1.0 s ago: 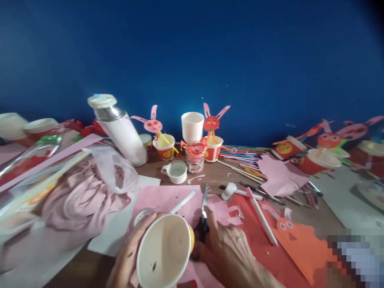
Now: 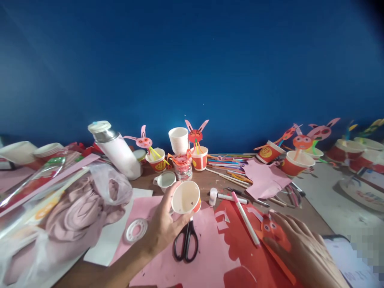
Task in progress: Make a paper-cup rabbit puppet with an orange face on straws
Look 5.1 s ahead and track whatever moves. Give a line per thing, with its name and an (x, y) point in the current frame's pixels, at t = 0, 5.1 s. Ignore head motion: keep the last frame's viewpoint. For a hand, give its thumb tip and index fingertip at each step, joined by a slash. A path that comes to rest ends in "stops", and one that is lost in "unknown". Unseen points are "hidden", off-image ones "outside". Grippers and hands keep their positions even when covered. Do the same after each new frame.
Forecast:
red paper cup with yellow logo: (187, 199) (144, 247)

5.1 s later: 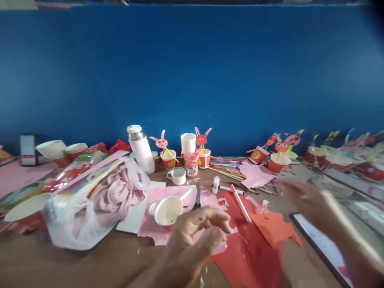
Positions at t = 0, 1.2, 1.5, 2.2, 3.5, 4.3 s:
orange paper rabbit face: (263, 214) (217, 213) (216, 216) (217, 214) (216, 216) (218, 212)
left hand: (221, 228)/(230, 223) (213, 212)/(215, 215) (214, 211)/(213, 221) (215, 211)/(212, 223) (212, 213)/(211, 224) (209, 212)/(212, 223)

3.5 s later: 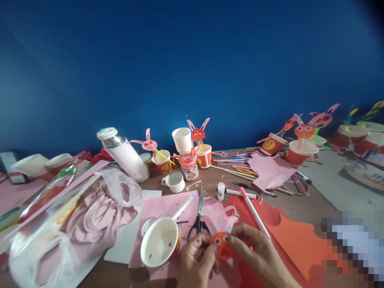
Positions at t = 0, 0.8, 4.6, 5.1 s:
orange paper rabbit face: (222, 246) (224, 240) hidden (217, 265)
right hand: (227, 235)/(231, 247) (229, 232)/(232, 242) (264, 190)/(260, 181) (284, 182)/(276, 179)

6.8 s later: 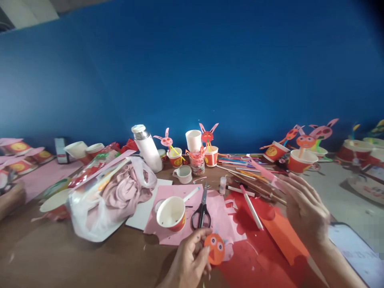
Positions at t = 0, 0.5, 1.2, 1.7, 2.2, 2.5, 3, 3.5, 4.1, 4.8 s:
red paper cup with yellow logo: (172, 214) (172, 214) (172, 214) (172, 214) (172, 214) (172, 214) (172, 214) (172, 214) (176, 218) (163, 183)
orange paper rabbit face: (214, 249) (213, 241) (223, 226) (223, 232) (236, 211) (230, 222) (251, 202) (248, 209) stops
small cut pink paper sheet: (269, 176) (261, 181) stops
left hand: (213, 245)/(212, 234) (207, 240)/(204, 226) (214, 233)/(209, 216) (215, 231)/(215, 238) (207, 248)/(209, 250) (209, 257)/(213, 261) (213, 253)/(216, 261) (172, 247)/(178, 249) (175, 229)/(167, 202) (166, 188)/(157, 169)
right hand: (287, 194)/(275, 182) (263, 201)/(255, 184) (231, 222)/(236, 233) (232, 225)/(234, 234) (244, 209)/(247, 217) (238, 218)/(241, 227) (262, 201)/(264, 210) (262, 201)/(273, 215) (232, 225)/(240, 237) (233, 223)/(239, 237)

